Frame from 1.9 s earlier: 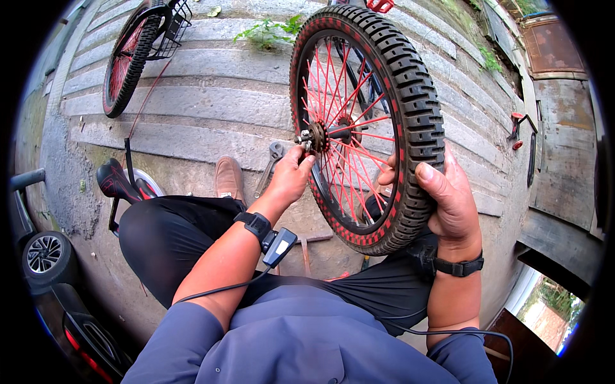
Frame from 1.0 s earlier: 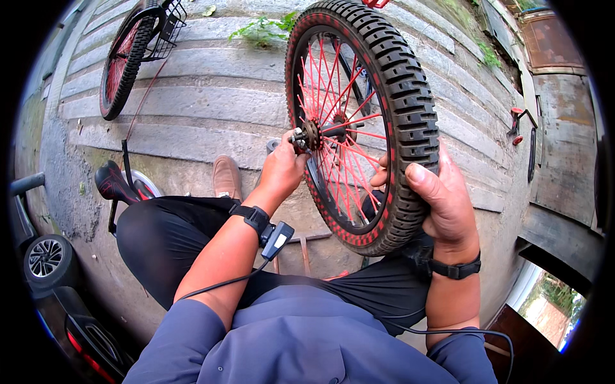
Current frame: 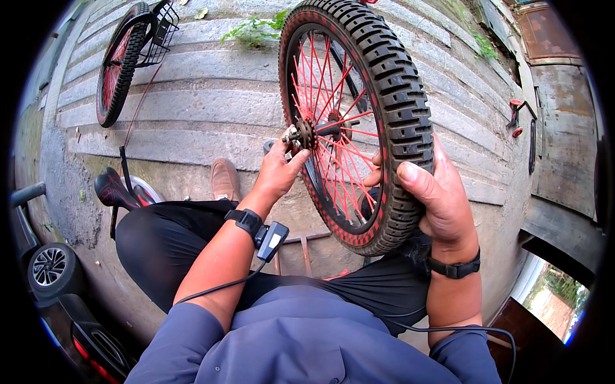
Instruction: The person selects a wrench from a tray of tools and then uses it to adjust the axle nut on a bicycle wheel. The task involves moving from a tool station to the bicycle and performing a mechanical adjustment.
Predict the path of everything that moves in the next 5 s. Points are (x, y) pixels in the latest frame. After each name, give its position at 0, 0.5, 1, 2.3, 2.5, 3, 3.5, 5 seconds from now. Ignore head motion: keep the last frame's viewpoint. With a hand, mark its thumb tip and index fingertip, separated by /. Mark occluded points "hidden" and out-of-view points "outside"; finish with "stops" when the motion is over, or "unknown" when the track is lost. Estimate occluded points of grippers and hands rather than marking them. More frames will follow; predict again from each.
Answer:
double-ended wrench with black and red grip: (307, 167) (308, 166) (308, 165) hidden hidden hidden hidden (296, 179)
left hand: (307, 154)/(299, 127) (297, 151)/(304, 125) (299, 147)/(305, 129) (297, 145)/(287, 128) (299, 145)/(290, 127) (299, 146)/(291, 129) (298, 146)/(290, 130) (287, 129)/(288, 138)
right hand: (403, 166)/(391, 129) (400, 167)/(392, 129) (398, 167)/(391, 129) (394, 170)/(389, 127) (394, 173)/(390, 129) (394, 170)/(388, 127) (394, 171)/(387, 125) (369, 178)/(371, 129)

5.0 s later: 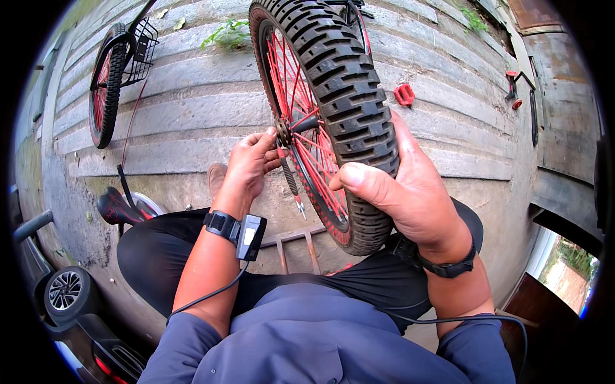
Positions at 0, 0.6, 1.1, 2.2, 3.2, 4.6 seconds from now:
double-ended wrench with black and red grip: (288, 176) (277, 179) (274, 179) (271, 185) (267, 184) (283, 167)
left hand: (272, 127)/(275, 136) (266, 126)/(272, 140) (263, 127)/(268, 141) (277, 152)/(274, 154) (276, 159)/(274, 143) (280, 146)/(288, 141)
right hand: (342, 171)/(348, 116) (329, 184)/(336, 114) (328, 187)/(336, 114) (334, 169)/(338, 112) (338, 164)/(346, 109) (334, 166)/(339, 110)

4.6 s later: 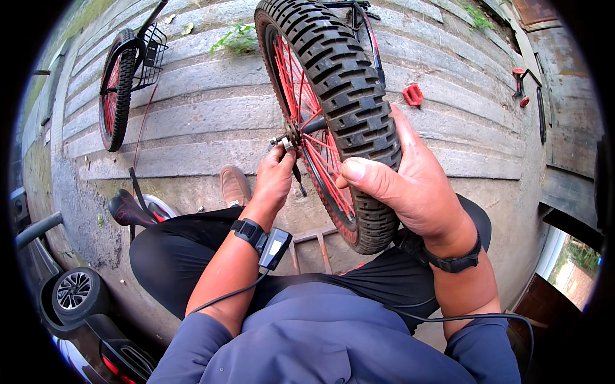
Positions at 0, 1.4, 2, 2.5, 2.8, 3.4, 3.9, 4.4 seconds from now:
left hand: (292, 148)/(299, 143) (294, 152)/(301, 152) (293, 157)/(292, 153) (293, 156)/(294, 157) (296, 154)/(301, 146) (295, 150)/(302, 146) (293, 146)/(301, 142) (291, 147)/(299, 148)

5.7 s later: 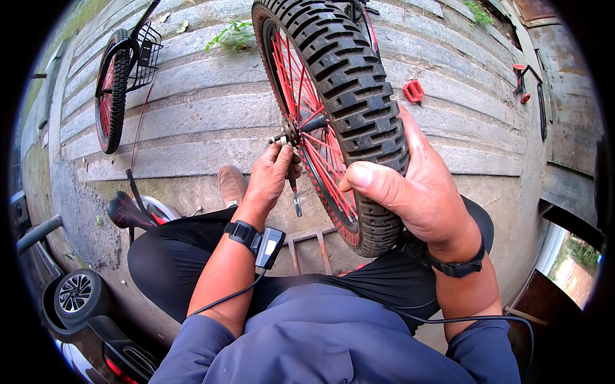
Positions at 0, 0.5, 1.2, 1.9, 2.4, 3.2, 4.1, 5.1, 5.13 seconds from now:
bicycle wheel with red spokes and knobby black tire: (332, 118) (331, 117) (329, 119) (329, 118) (329, 118) (341, 132) stops
double-ended wrench with black and red grip: (292, 178) (286, 184) (283, 184) (281, 182) (285, 178) (277, 177) (290, 172) (296, 167) (295, 167)
left hand: (288, 145)/(295, 146) (287, 141)/(294, 150) (280, 131)/(291, 151) (269, 135)/(292, 149) (266, 138)/(293, 149) (287, 147)/(288, 157) (287, 146)/(294, 147) (288, 144)/(287, 139) (288, 144)/(287, 138)
right hand: (355, 168)/(354, 108) (354, 167)/(353, 109) (347, 173)/(348, 110) (346, 175)/(344, 107) (344, 175)/(344, 106) (361, 149)/(356, 110) (356, 160)/(352, 108) stops

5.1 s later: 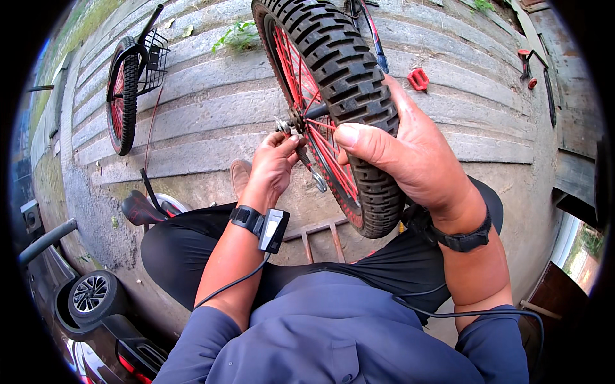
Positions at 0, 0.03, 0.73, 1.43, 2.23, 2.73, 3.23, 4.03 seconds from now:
double-ended wrench with black and red grip: (304, 156) (303, 156) (300, 150) (245, 137) (215, 112) (184, 99) (187, 95) (242, 143)
left hand: (295, 135)/(294, 130) (295, 135)/(294, 130) (296, 134)/(293, 127) (234, 124)/(233, 123) (215, 108)/(216, 97) (159, 120)/(161, 109) (176, 138)/(169, 110) (235, 121)/(247, 115)

